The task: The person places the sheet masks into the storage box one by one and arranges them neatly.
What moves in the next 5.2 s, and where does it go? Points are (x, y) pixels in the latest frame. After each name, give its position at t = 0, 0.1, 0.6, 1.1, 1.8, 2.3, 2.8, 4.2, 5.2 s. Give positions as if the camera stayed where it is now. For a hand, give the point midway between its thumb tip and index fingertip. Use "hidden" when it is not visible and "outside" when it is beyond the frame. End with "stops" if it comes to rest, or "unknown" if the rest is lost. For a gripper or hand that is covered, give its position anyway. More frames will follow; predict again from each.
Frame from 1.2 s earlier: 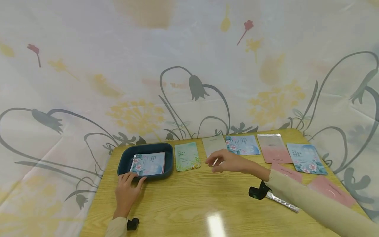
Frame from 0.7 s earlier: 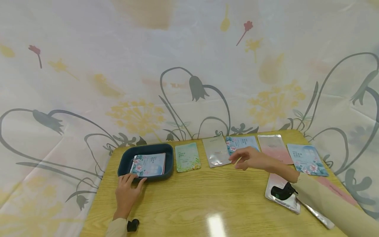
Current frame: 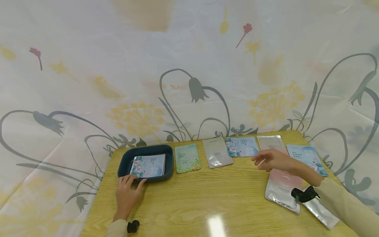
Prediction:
pink and silver sheet mask: (284, 188) (284, 188) (284, 188) (284, 188) (284, 188) (280, 190) (272, 191) (240, 179) (213, 171)
right hand: (255, 163) (258, 163) (268, 164) (276, 164) (281, 170) (283, 177) (279, 181) (254, 167) (229, 159)

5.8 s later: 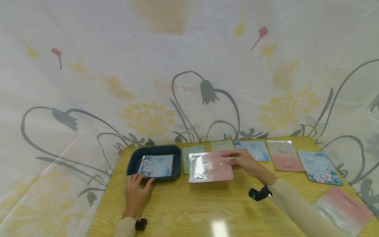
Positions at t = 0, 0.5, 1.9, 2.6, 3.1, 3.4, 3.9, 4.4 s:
pink and silver sheet mask: (211, 167) (199, 164) (172, 160) (155, 165) stops
right hand: (225, 158) (214, 156) (187, 154) (169, 158) (172, 163) (170, 166) (173, 165) (189, 169)

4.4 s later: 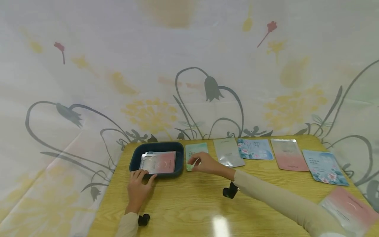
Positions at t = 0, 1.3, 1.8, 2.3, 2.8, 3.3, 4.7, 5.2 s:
right hand: (192, 167) (240, 168) (258, 169) (273, 169) (289, 171) (308, 173) unknown

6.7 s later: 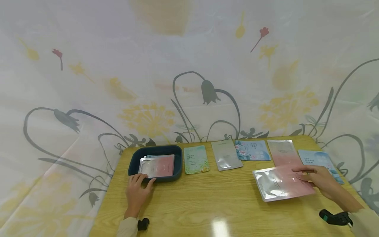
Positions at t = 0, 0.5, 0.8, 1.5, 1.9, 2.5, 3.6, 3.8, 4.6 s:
pink and silver sheet mask: (284, 182) (262, 170) (252, 167) (230, 164) (215, 161) (197, 160) (164, 160) (160, 162) (155, 165)
right hand: (293, 173) (272, 161) (263, 159) (244, 157) (230, 154) (211, 152) (178, 153) (172, 154) (171, 164)

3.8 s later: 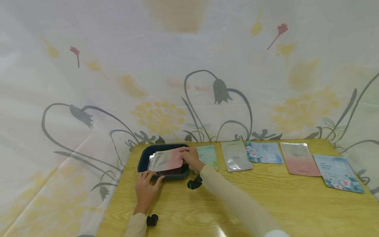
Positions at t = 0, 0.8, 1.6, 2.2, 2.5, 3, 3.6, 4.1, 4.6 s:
right hand: (181, 153) (180, 163) (184, 155) (196, 151) (202, 153) (211, 156) (216, 161) (215, 166) (216, 165)

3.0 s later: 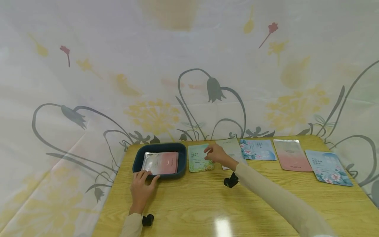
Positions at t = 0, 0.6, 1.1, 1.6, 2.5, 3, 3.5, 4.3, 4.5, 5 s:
green sheet mask: (201, 158) (201, 158) (201, 158) (199, 158) (203, 161) (206, 159) (204, 153) (198, 148) (194, 147) (181, 150)
right hand: (206, 154) (211, 159) (210, 165) (211, 163) (217, 160) (220, 156) (219, 150) (213, 142) (209, 142) (195, 143)

